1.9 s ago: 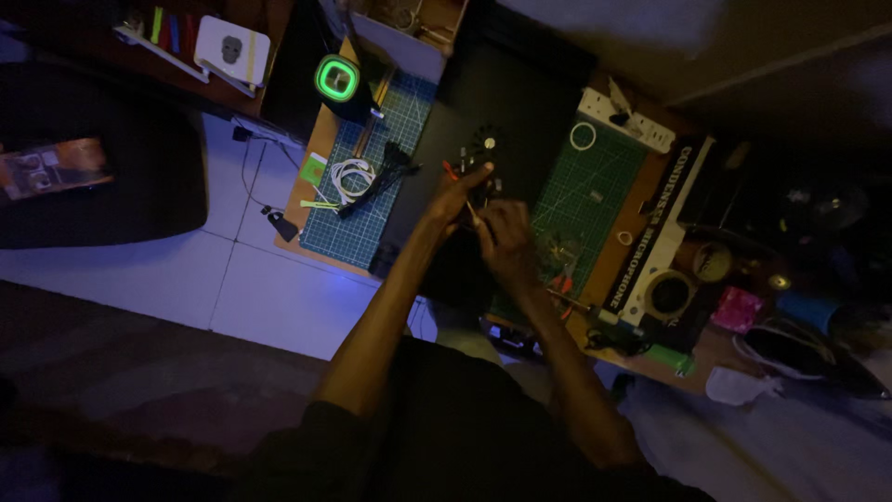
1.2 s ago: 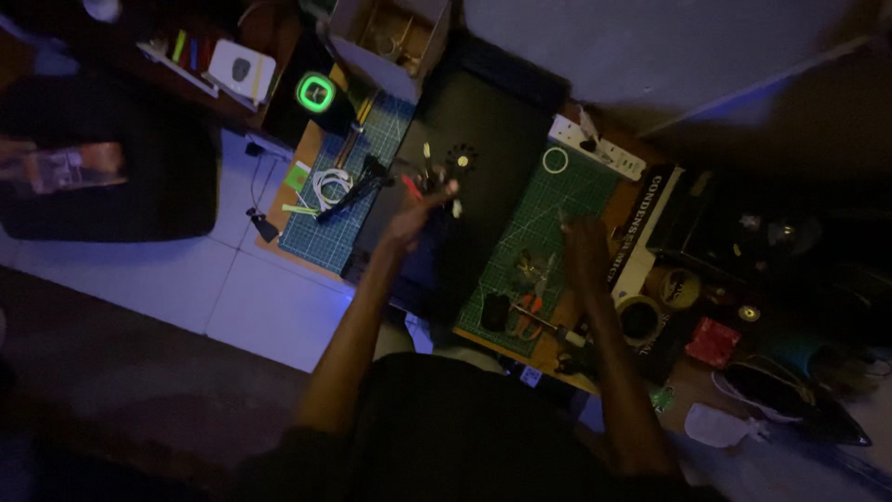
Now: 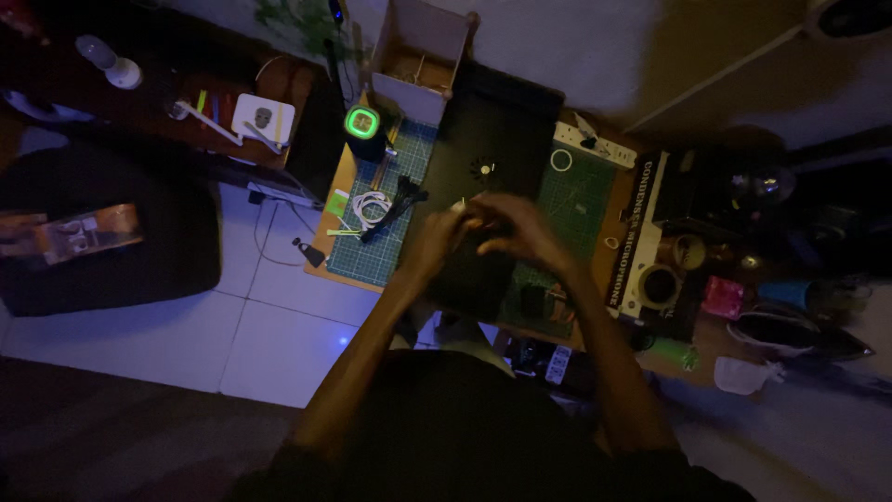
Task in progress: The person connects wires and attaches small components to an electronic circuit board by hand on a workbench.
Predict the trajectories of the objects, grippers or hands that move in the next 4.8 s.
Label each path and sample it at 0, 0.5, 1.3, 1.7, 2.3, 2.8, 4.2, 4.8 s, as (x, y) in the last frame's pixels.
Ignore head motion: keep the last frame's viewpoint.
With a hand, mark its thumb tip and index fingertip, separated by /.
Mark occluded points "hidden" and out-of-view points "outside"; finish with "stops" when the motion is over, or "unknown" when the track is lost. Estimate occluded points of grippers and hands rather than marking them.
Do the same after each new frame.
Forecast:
thin black cable with red connector: (474, 223) (493, 174) (525, 175) (620, 168) (487, 173) (482, 162) (478, 215) (475, 260)
left hand: (468, 218)/(473, 218) (461, 103)/(469, 97) (521, 186)/(511, 162) (491, 177)/(489, 174) (406, 148)/(429, 168) (465, 166)/(484, 172) (429, 252)/(440, 283) (445, 262)/(454, 255)
right hand: (485, 239)/(487, 196) (613, 182)/(583, 181) (510, 198)/(519, 181) (814, 184)/(794, 191) (579, 152)/(577, 156) (501, 153)/(491, 147) (527, 176)/(521, 173) (518, 235)/(515, 217)

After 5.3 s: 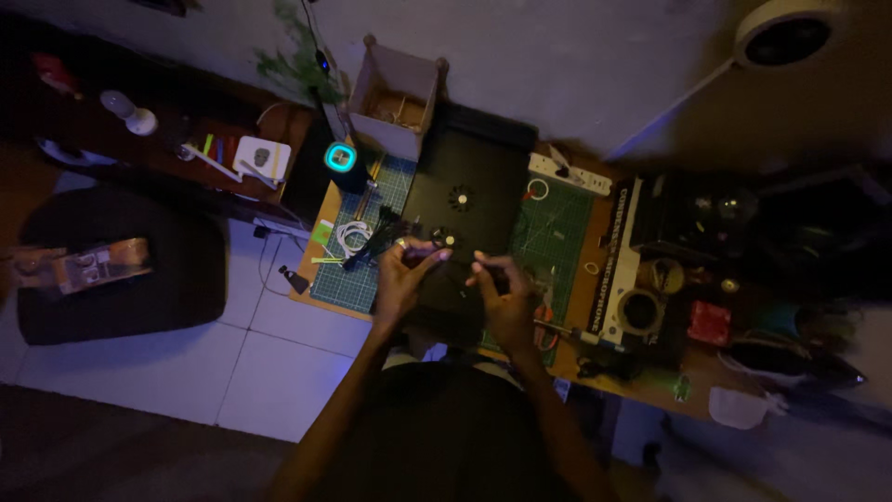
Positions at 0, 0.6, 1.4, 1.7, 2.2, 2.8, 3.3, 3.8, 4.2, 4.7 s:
thin black cable with red connector: (460, 262) (472, 261) (455, 258) (450, 246) (434, 225) (425, 227) (401, 226) (443, 231) (446, 231) (466, 243)
left hand: (443, 255)/(434, 249) (460, 258)/(451, 241) (424, 276)/(429, 261) (448, 261)/(444, 267) (407, 213)/(425, 231) (405, 196)/(420, 202) (366, 184)/(386, 189) (441, 222)/(441, 235) (441, 223)/(447, 231) (467, 261)/(461, 261)
right hand: (475, 267)/(477, 258) (481, 270)/(480, 254) (475, 261)/(467, 254) (465, 249)/(460, 240) (474, 221)/(466, 216) (428, 248)/(428, 232) (430, 268)/(424, 265) (464, 256)/(448, 239) (459, 248)/(463, 238) (472, 235)/(469, 228)

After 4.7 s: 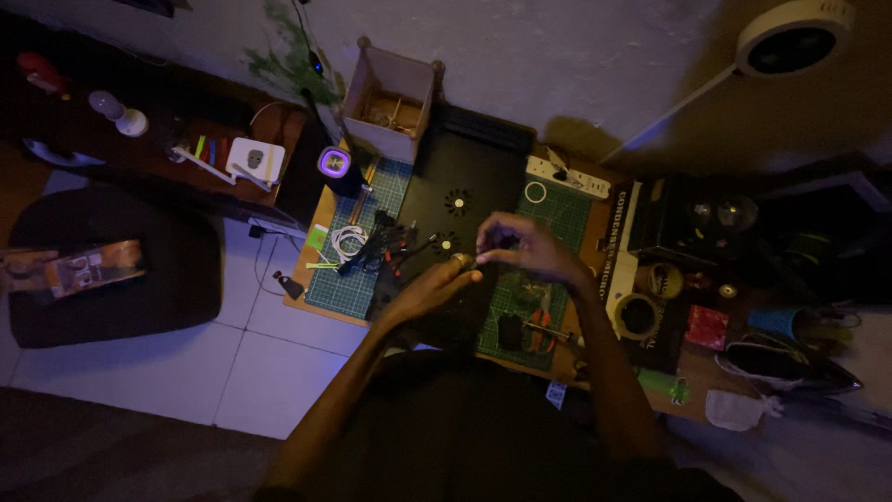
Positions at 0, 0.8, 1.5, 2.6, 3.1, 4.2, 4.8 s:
thin black cable with red connector: (474, 261) (436, 253) (443, 242) (428, 245) (478, 259) (474, 260) (458, 271)
left hand: (474, 278)/(468, 276) (411, 222)/(432, 237) (415, 213)/(436, 219) (417, 204)/(429, 209) (482, 269)/(475, 267) (470, 269)/(477, 284) (443, 242)/(459, 262)
right hand: (481, 255)/(478, 247) (443, 266)/(453, 260) (453, 266)/(460, 264) (481, 292)/(471, 275) (491, 257)/(494, 251) (481, 235)/(478, 233) (469, 264)/(461, 251)

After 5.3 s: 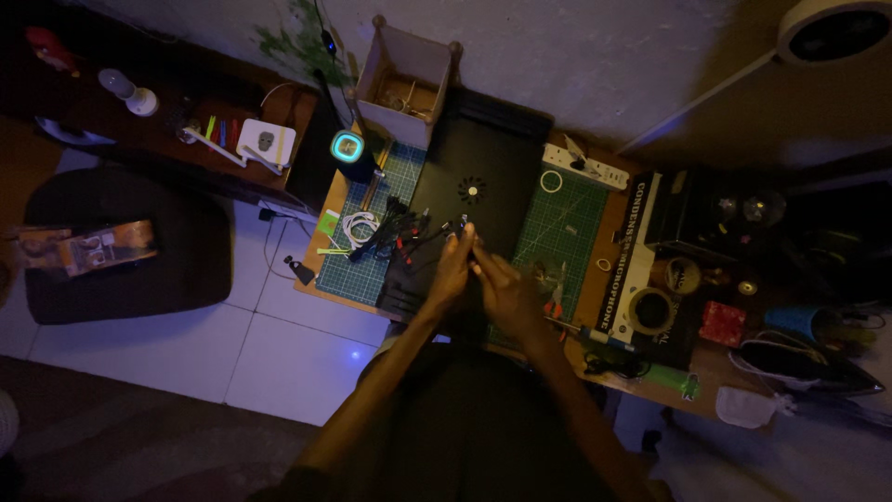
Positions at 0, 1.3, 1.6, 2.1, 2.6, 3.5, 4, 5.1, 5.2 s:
thin black cable with red connector: (468, 247) (455, 254) (470, 261) (479, 266) (487, 275) (479, 273) (459, 267) (466, 267) (467, 267)
left hand: (468, 226)/(478, 241) (413, 200)/(448, 219) (446, 216)/(474, 242) (485, 236)/(489, 250) (486, 247)/(486, 250) (484, 243)/(475, 225) (451, 228)/(456, 244) (447, 245)/(467, 255) (444, 239)/(466, 261)
right hand: (479, 271)/(474, 240) (487, 299)/(480, 296) (482, 316)/(485, 309) (489, 299)/(490, 289) (486, 304)/(489, 299) (483, 295)/(481, 302) (473, 289)/(471, 279) (498, 257)/(478, 274) (505, 257)/(481, 275)

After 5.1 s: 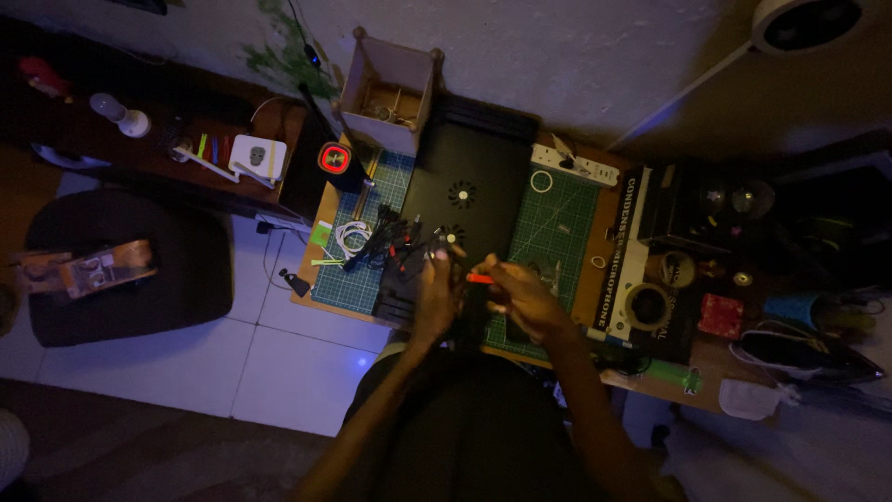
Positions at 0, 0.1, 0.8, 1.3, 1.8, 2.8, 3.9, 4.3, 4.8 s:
thin black cable with red connector: (459, 272) (459, 272) (457, 260) (475, 231) (438, 216) (433, 171) (441, 227) (458, 236) (454, 232)
left hand: (438, 251)/(460, 260) (435, 245)/(458, 266) (440, 241)/(455, 241) (388, 234)/(387, 224) (438, 217)/(432, 183) (416, 164)/(422, 145) (381, 173)/(395, 183) (461, 234)/(444, 219) (420, 200)/(442, 210)
right hand: (490, 261)/(471, 279) (497, 261)/(474, 280) (491, 278)/(486, 267) (576, 212)/(575, 201) (457, 222)/(452, 197) (453, 202)/(458, 180) (502, 226)/(496, 220) (468, 253)/(466, 236) (484, 227)/(473, 229)

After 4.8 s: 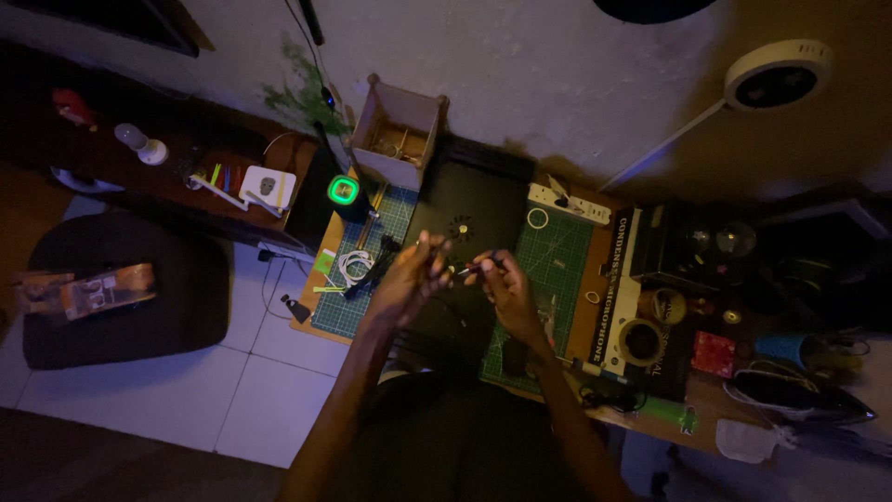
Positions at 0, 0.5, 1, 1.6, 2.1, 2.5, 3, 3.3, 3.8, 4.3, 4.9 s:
thin black cable with red connector: (457, 268) (447, 266) (461, 270) (461, 264) (460, 264) (458, 265) (446, 258) (442, 255) (444, 263) (443, 262) (435, 268)
left hand: (427, 237)/(446, 247) (441, 215)/(445, 217) (451, 257)/(470, 246) (443, 257)/(446, 254) (451, 252)/(452, 251) (440, 258)/(444, 247) (426, 242)/(415, 227) (427, 238)/(412, 219) (430, 254)/(428, 243) (430, 264)/(442, 248) (417, 247)/(412, 237)
right hand: (486, 264)/(475, 265) (449, 308)/(447, 300) (477, 270)/(465, 267) (485, 260)/(485, 253) (462, 277)/(465, 269) (475, 269)/(473, 261) (469, 277)/(472, 273) (466, 278)/(470, 278) (485, 259)/(469, 265) (481, 259)/(466, 273) (460, 273)/(452, 282)

